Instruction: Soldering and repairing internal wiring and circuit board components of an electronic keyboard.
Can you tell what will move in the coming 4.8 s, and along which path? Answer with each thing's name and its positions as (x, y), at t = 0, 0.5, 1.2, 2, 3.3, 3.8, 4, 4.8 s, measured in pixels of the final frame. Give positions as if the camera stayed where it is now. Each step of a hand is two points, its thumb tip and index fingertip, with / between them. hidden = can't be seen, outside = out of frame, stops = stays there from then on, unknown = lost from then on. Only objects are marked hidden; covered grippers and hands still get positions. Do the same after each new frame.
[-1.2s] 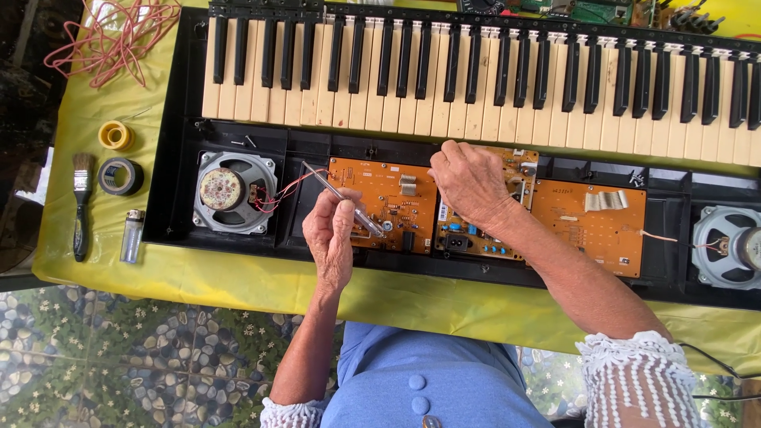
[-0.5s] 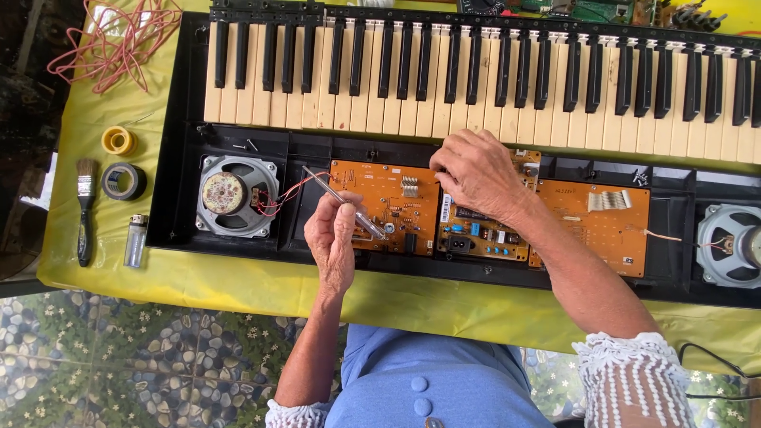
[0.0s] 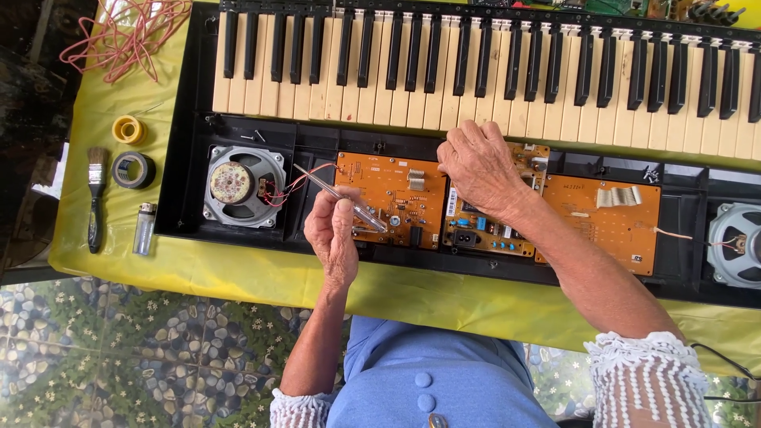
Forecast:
clear-handled tester screwdriver: (341, 199) (345, 200) (346, 200) (356, 193) (487, 145) (487, 144) (490, 144) (480, 151)
left hand: (346, 199)/(360, 194) (348, 202)/(362, 196) (350, 201)/(362, 195) (368, 197)/(373, 187) (479, 123)/(482, 142) (447, 146)/(450, 153) (451, 154)/(457, 159) (445, 159)/(441, 161)
right hand: (436, 161)/(455, 157) (433, 165)/(446, 156) (438, 163)/(455, 156) (439, 164)/(449, 159) (480, 163)/(480, 150) (493, 148)/(490, 141) (480, 148)/(489, 138) (471, 156)/(478, 146)

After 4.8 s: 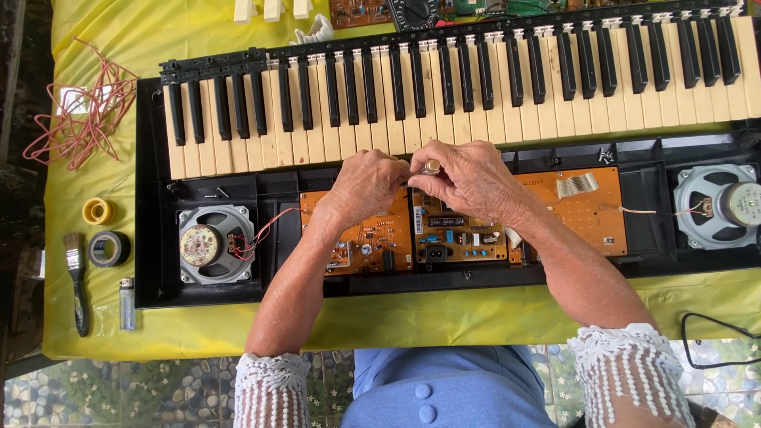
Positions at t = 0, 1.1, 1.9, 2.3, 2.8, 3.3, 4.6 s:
clear-handled tester screwdriver: (422, 172) (423, 174) (422, 170) (413, 173) (414, 177) (413, 177) (404, 195)
left hand: (400, 181)/(397, 183) (400, 183)/(398, 187) (411, 191)/(404, 189) (412, 186)/(412, 185) (426, 195)/(410, 193) (425, 195)/(407, 194) (418, 206)/(394, 206)
right hand: (415, 179)/(419, 168) (413, 174)/(417, 169) (399, 181)/(423, 164) (408, 169)/(404, 161) (409, 174)/(407, 167) (413, 179)/(404, 173) (403, 198)/(388, 193)

